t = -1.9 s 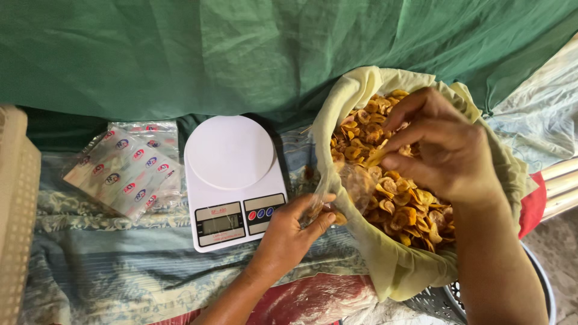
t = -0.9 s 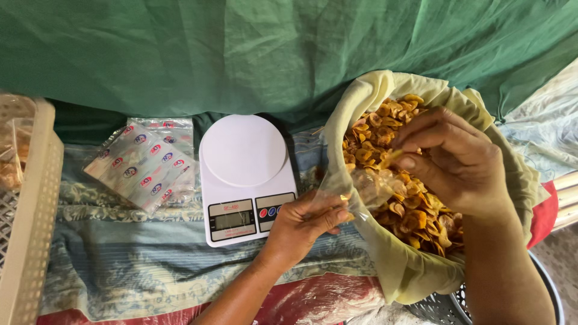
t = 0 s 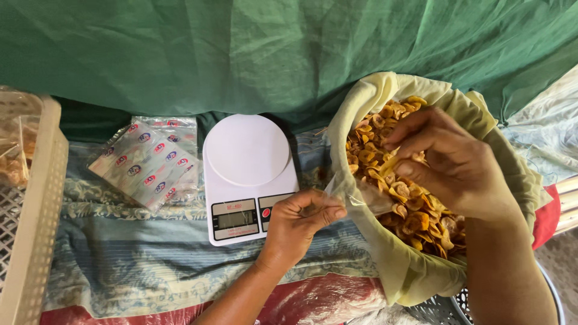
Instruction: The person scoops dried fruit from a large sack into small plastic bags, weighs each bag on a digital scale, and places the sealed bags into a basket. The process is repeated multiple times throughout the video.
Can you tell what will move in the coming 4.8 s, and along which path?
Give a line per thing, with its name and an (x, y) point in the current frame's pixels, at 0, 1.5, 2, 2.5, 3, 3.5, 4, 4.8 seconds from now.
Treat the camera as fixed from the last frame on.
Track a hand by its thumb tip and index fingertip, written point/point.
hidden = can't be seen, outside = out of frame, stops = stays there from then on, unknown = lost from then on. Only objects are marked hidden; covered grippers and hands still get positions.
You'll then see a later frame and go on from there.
small clear plastic bag: (354, 199) (354, 200) (355, 200) (346, 202) (341, 202) (342, 203) (340, 200) (358, 194)
dried banana chip: (389, 165) (360, 168) (355, 175) (348, 190) hidden hidden hidden hidden
left hand: (338, 213)/(338, 208) (341, 215)/(343, 209) (339, 213)/(341, 207) (340, 211)/(343, 205) (337, 208)/(342, 201) (346, 226)/(348, 208) (346, 222)/(346, 196) (347, 221)/(345, 202)
right hand: (397, 168)/(397, 158) (369, 176)/(373, 161) (366, 179)/(368, 167) (361, 191)/(363, 185) (359, 204)/(347, 187) (362, 200)/(351, 181) (371, 206)/(353, 185) (396, 195)/(398, 188)

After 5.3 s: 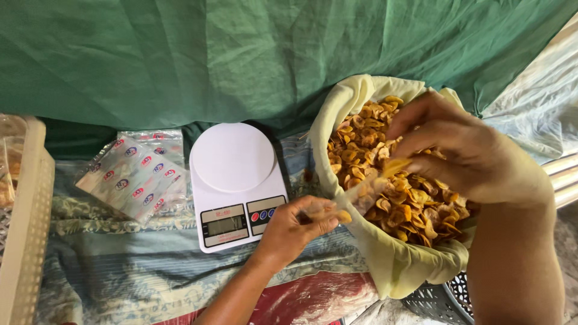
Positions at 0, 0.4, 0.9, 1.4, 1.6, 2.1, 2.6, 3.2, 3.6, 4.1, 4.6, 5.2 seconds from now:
small clear plastic bag: (350, 199) (339, 191) (339, 191) (334, 193) (330, 193) (332, 196) (330, 193) (330, 188) (334, 195) (325, 198) (322, 187) (330, 185)
dried banana chip: (395, 166) (355, 154) (348, 152) (350, 171) (337, 177) hidden hidden hidden hidden hidden hidden hidden
dried banana chip: hidden hidden hidden hidden hidden hidden hidden (370, 126) (350, 175) hidden hidden hidden
left hand: (336, 225)/(335, 210) (335, 222)/(335, 206) (329, 217)/(333, 202) (330, 216)/(332, 201) (329, 215)/(329, 202) (326, 210)/(329, 197) (328, 218)/(327, 192) (328, 216)/(327, 194) (325, 211)/(325, 194) (327, 215)/(323, 189) (322, 210)/(314, 178) (332, 219)/(321, 198)
right hand: (409, 167)/(400, 155) (366, 156)/(360, 144) (357, 155)/(354, 143) (362, 173)/(354, 162) (362, 185)/(342, 171) (357, 190)/(355, 180) (373, 169)/(375, 164) (376, 141)/(374, 131) (363, 185)/(363, 170) (360, 205)/(346, 185) (356, 184)/(352, 173) (364, 179)/(365, 168)

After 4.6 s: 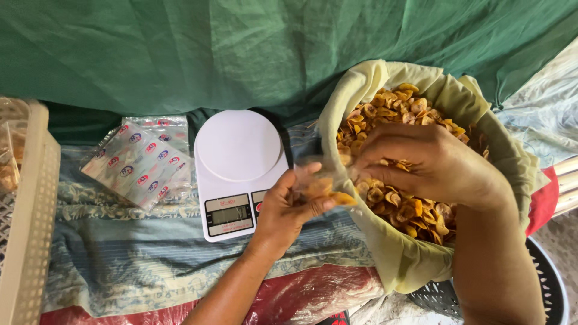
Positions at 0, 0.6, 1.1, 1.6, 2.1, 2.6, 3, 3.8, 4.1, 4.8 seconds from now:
small clear plastic bag: (329, 179) (337, 178) (331, 177) (336, 187) (334, 182) (337, 179) (340, 183) (343, 188) (340, 189) (343, 177)
dried banana chip: hidden hidden (380, 149) (355, 182) (353, 194) hidden hidden hidden hidden hidden
dried banana chip: hidden hidden hidden hidden hidden hidden (388, 156) (353, 182) hidden hidden
left hand: (328, 203)/(321, 170) (338, 212)/(327, 191) (333, 206)/(324, 184) (334, 210)/(319, 184) (335, 214)/(330, 189) (337, 212)/(329, 190) (339, 216)/(332, 194) (340, 218)/(334, 200) (340, 218)/(334, 197) (334, 209)/(327, 190)
right hand: (366, 177)/(362, 166) (372, 171)/(373, 161) (389, 145)/(383, 147) (379, 179)/(366, 166) (372, 183)/(363, 169) (388, 176)/(381, 162) (399, 158)/(394, 148) (382, 175)/(363, 168) (385, 212)/(363, 174) (365, 187)/(352, 168)

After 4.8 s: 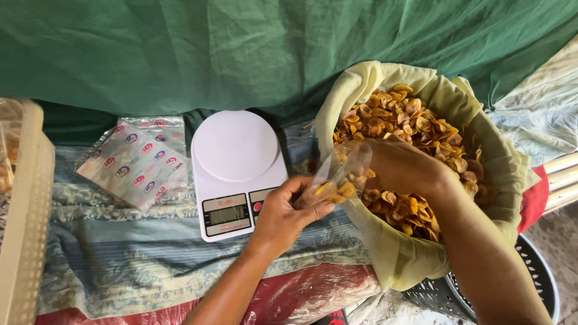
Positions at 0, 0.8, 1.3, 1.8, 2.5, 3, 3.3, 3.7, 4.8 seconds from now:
small clear plastic bag: (340, 176) (338, 181) (333, 179) (331, 185) (338, 181) (341, 183) (345, 182) (343, 181) (337, 181)
right hand: (361, 186)/(348, 167) (389, 154)/(363, 148) (374, 169)/(362, 159) (354, 215)/(325, 171) (394, 165)/(380, 140) (385, 149)/(396, 149) (407, 133)/(412, 133) (426, 106)/(426, 105) (386, 159)/(390, 152)

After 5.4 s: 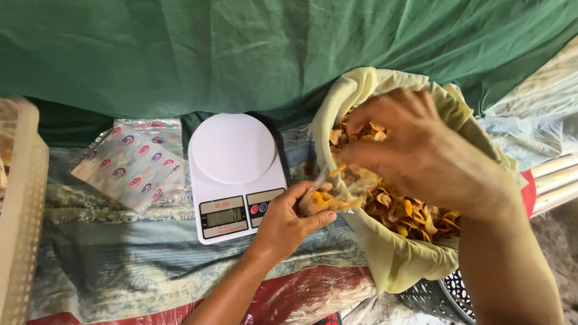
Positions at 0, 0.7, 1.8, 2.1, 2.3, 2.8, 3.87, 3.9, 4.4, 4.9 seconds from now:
small clear plastic bag: (336, 190) (331, 178) (329, 182) (328, 184) (326, 178) (329, 174) (322, 170) (323, 170) (320, 177) (327, 173)
dried banana chip: (337, 171) (323, 180) (327, 181) hidden hidden hidden hidden hidden hidden hidden
dried banana chip: hidden hidden hidden hidden hidden hidden (380, 126) (370, 132) hidden hidden
left hand: (335, 214)/(327, 185) (326, 203)/(316, 181) (332, 210)/(319, 183) (331, 209)/(320, 184) (329, 206)/(318, 186) (324, 203)/(314, 186) stops
right hand: (373, 163)/(349, 162) (385, 145)/(377, 130) (360, 159)/(360, 148) (374, 179)/(346, 173) (360, 190)/(345, 164) (370, 158)/(366, 145) (391, 128)/(397, 116) (387, 134)/(393, 120) (352, 182)/(344, 161) (386, 115)/(383, 104)

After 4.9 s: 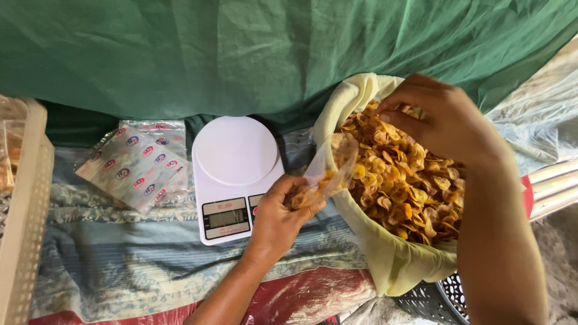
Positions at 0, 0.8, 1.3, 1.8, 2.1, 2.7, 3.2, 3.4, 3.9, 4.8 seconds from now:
dried banana chip: hidden (387, 118) (336, 167) hidden hidden hidden hidden hidden hidden hidden
dried banana chip: hidden hidden hidden hidden hidden hidden (380, 142) (363, 146) (359, 156) (345, 155)
right hand: (384, 118)/(381, 107) (400, 122)/(396, 109) (371, 169)/(343, 163) (358, 186)/(351, 170) (375, 121)/(382, 106) (392, 123)/(398, 118) (403, 135)/(394, 130) (385, 141)/(372, 138) (379, 149)/(368, 146) (364, 150)/(358, 142)

